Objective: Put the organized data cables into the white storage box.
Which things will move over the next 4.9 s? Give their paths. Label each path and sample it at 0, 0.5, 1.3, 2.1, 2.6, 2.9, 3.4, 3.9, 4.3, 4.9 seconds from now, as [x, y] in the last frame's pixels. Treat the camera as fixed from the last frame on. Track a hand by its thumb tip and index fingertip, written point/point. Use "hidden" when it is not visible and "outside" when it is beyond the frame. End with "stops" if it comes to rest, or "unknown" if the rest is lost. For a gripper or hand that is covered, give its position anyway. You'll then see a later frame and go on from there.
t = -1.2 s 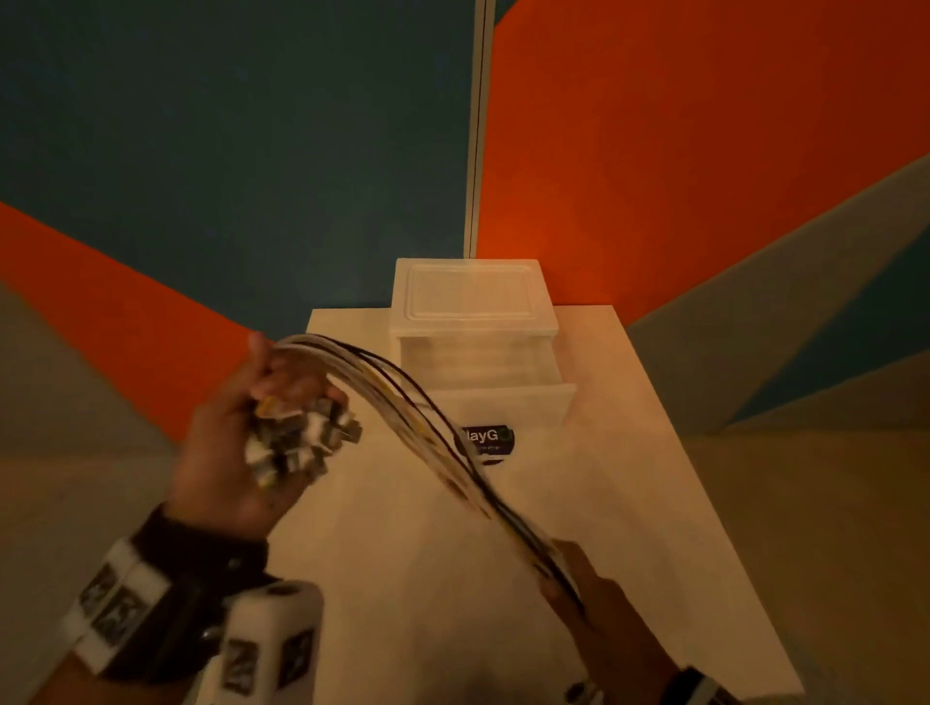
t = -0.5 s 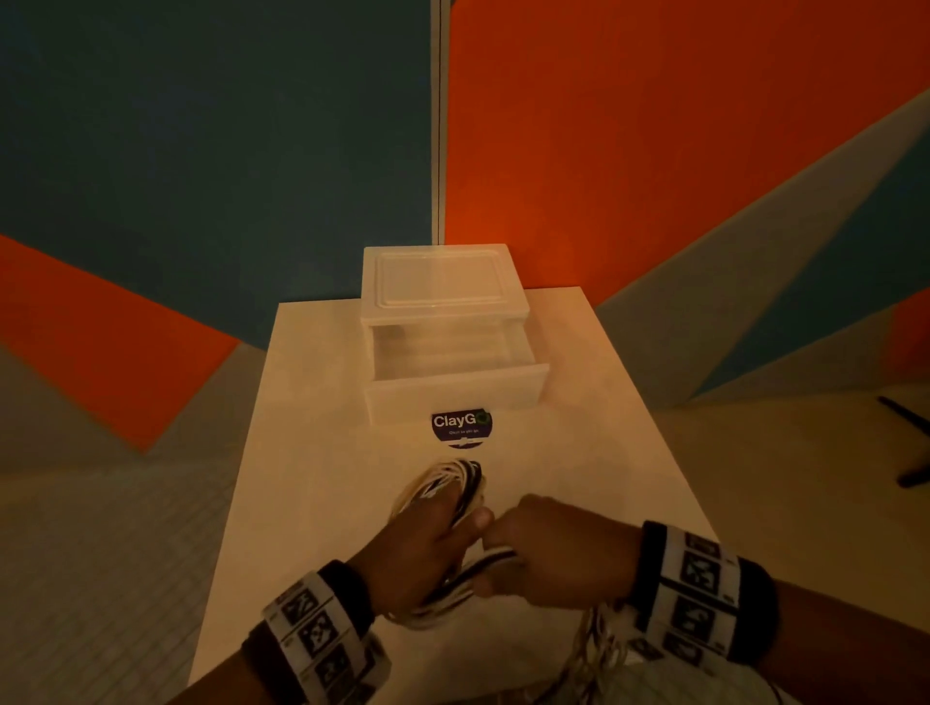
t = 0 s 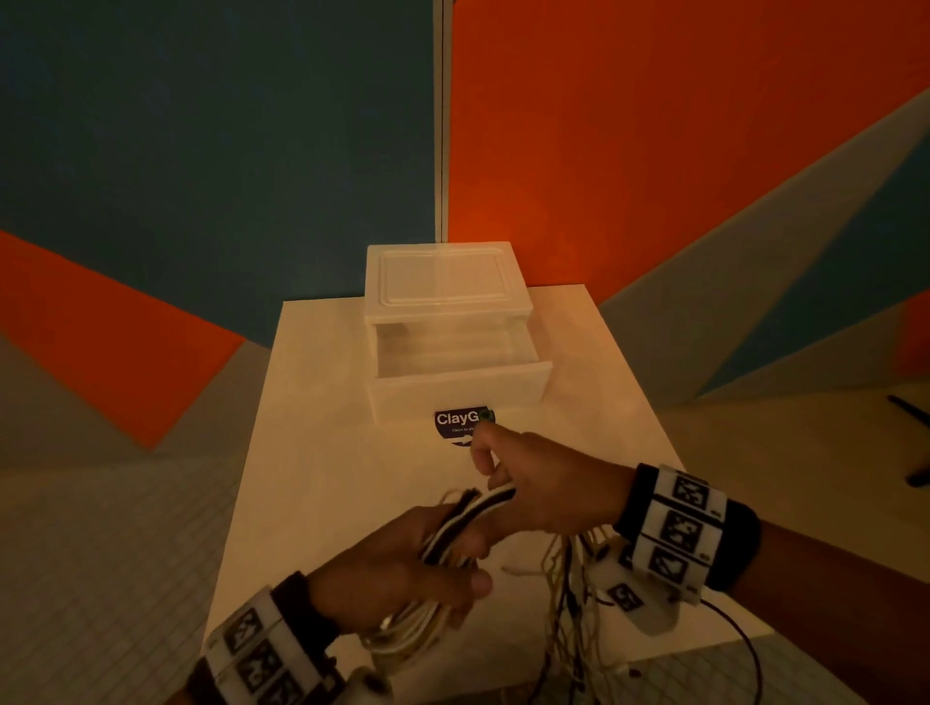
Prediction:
bundle of white, yellow and black data cables: [450, 560] [422, 489] [430, 445] [457, 531] [444, 570] [439, 570] [477, 369] [479, 423] [458, 529] [457, 554]
left hand: [490, 576]/[501, 535] [398, 429]/[425, 417] [424, 368]/[427, 385] [479, 461]/[494, 446] [471, 539]/[495, 509] [480, 531]/[487, 536] [456, 596]/[451, 620] [414, 442]/[430, 440] [443, 473]/[437, 443] [445, 550]/[459, 497]
right hand: [465, 545]/[481, 472] [527, 456]/[542, 433] [430, 571]/[422, 541] [482, 506]/[478, 461] [479, 516]/[427, 482] [471, 502]/[463, 485] [495, 380]/[495, 382] [489, 449]/[480, 458] [484, 539]/[500, 535] [483, 529]/[487, 510]

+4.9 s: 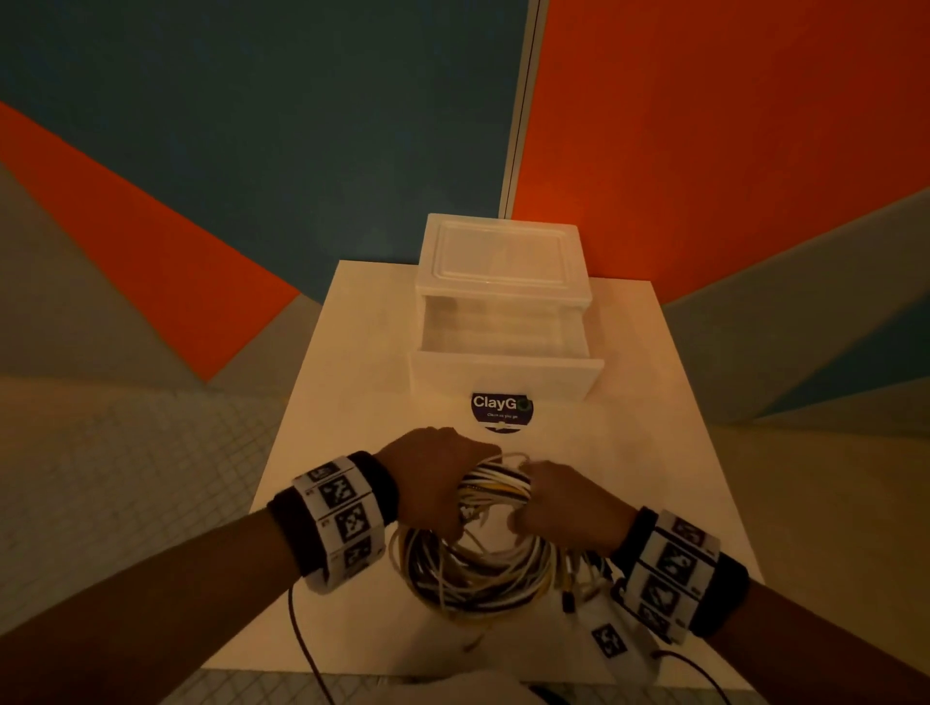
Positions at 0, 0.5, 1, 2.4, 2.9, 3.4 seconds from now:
bundle of white, yellow and black data cables: [477, 545] [471, 500] [534, 339] [503, 327] [492, 319] [500, 329]
left hand: [466, 540]/[487, 489] [465, 476]/[499, 429] [438, 447]/[448, 511] [491, 300]/[483, 316] unknown
right hand: [507, 525]/[514, 507] [497, 466]/[489, 447] [536, 367]/[528, 368] unknown

